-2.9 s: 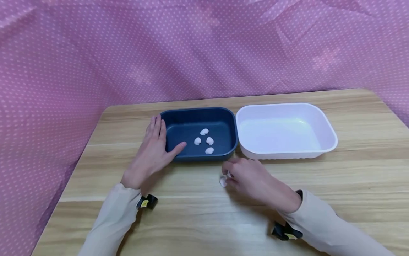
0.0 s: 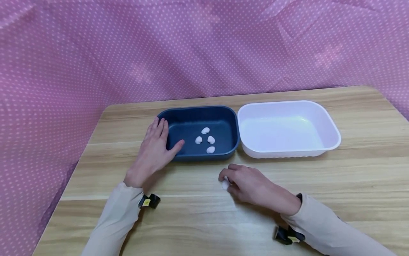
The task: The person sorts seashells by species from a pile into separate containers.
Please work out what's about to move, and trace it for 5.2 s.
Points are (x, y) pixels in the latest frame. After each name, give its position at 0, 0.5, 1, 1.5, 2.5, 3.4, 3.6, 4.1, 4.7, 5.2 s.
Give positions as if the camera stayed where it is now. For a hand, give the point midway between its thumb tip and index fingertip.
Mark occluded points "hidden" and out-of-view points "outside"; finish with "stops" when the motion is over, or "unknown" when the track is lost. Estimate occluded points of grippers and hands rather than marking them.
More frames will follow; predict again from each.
white ribbed seashell: (226, 184) (226, 185) (223, 186) (223, 185) (223, 186) (223, 186) (220, 183) (212, 170) (208, 153) (205, 147)
right hand: (222, 185) (223, 185) (220, 186) (220, 186) (220, 187) (220, 187) (217, 183) (209, 171) (206, 154) (202, 148)

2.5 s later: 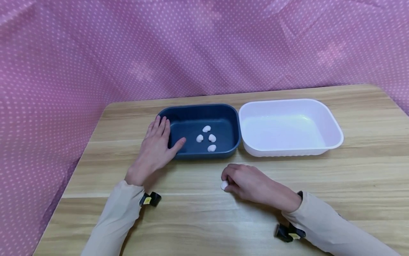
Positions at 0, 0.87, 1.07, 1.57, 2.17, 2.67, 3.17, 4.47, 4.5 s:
white ribbed seashell: (224, 185) (224, 185) (221, 182) (213, 169) (209, 152) (206, 146) (203, 138) (204, 133) (204, 134)
right hand: (221, 186) (221, 185) (218, 182) (210, 169) (207, 153) (203, 146) (200, 138) (204, 133) (204, 133)

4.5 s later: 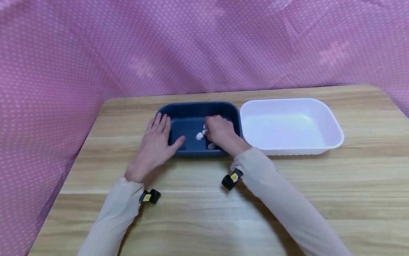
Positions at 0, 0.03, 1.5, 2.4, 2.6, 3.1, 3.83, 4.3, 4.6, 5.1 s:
white ribbed seashell: (236, 168) (236, 168) (236, 168) (236, 168) (236, 168) (234, 167) (234, 171) (231, 171) (223, 165) (210, 145)
right hand: (204, 131) (204, 131) (227, 151) (233, 169) (233, 169) (232, 169) (232, 172) (229, 172) (221, 165) (208, 145)

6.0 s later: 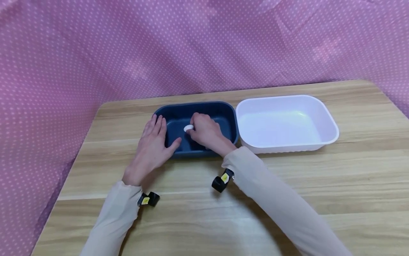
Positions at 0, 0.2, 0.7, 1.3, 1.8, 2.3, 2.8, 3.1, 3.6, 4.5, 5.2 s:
small brown and white seashell: hidden hidden hidden hidden hidden (255, 176) (257, 175) (258, 175) (256, 176) (255, 171) (268, 139)
right hand: (186, 128) (186, 125) (189, 126) (191, 124) (220, 153) (252, 175) (252, 177) (252, 177) (252, 177) (251, 172) (265, 141)

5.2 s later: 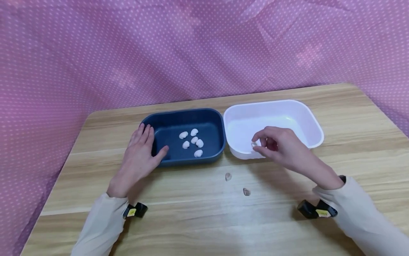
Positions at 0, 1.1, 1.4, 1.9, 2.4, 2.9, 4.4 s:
small brown and white seashell: (254, 144) (261, 135) stops
small brown seashell: (247, 191) (247, 191) (247, 191) (247, 191) (247, 191) (246, 192) (272, 125)
right hand: (251, 146) (258, 136) (256, 131) (246, 187) (242, 193) (242, 193) (269, 125)

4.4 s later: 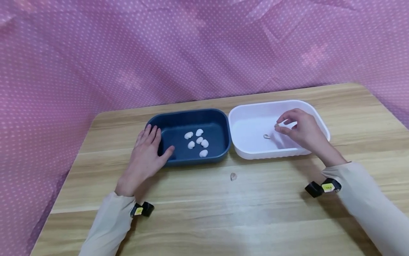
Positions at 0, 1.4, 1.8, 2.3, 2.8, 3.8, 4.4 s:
small brown seashell: (277, 126) (261, 133) stops
small tan seashell: (233, 176) (233, 176) (233, 176) (233, 176) (234, 178) (241, 179) (239, 177)
right hand: (274, 126) (270, 128) (264, 146) (240, 175) (231, 178) (236, 180) (237, 177)

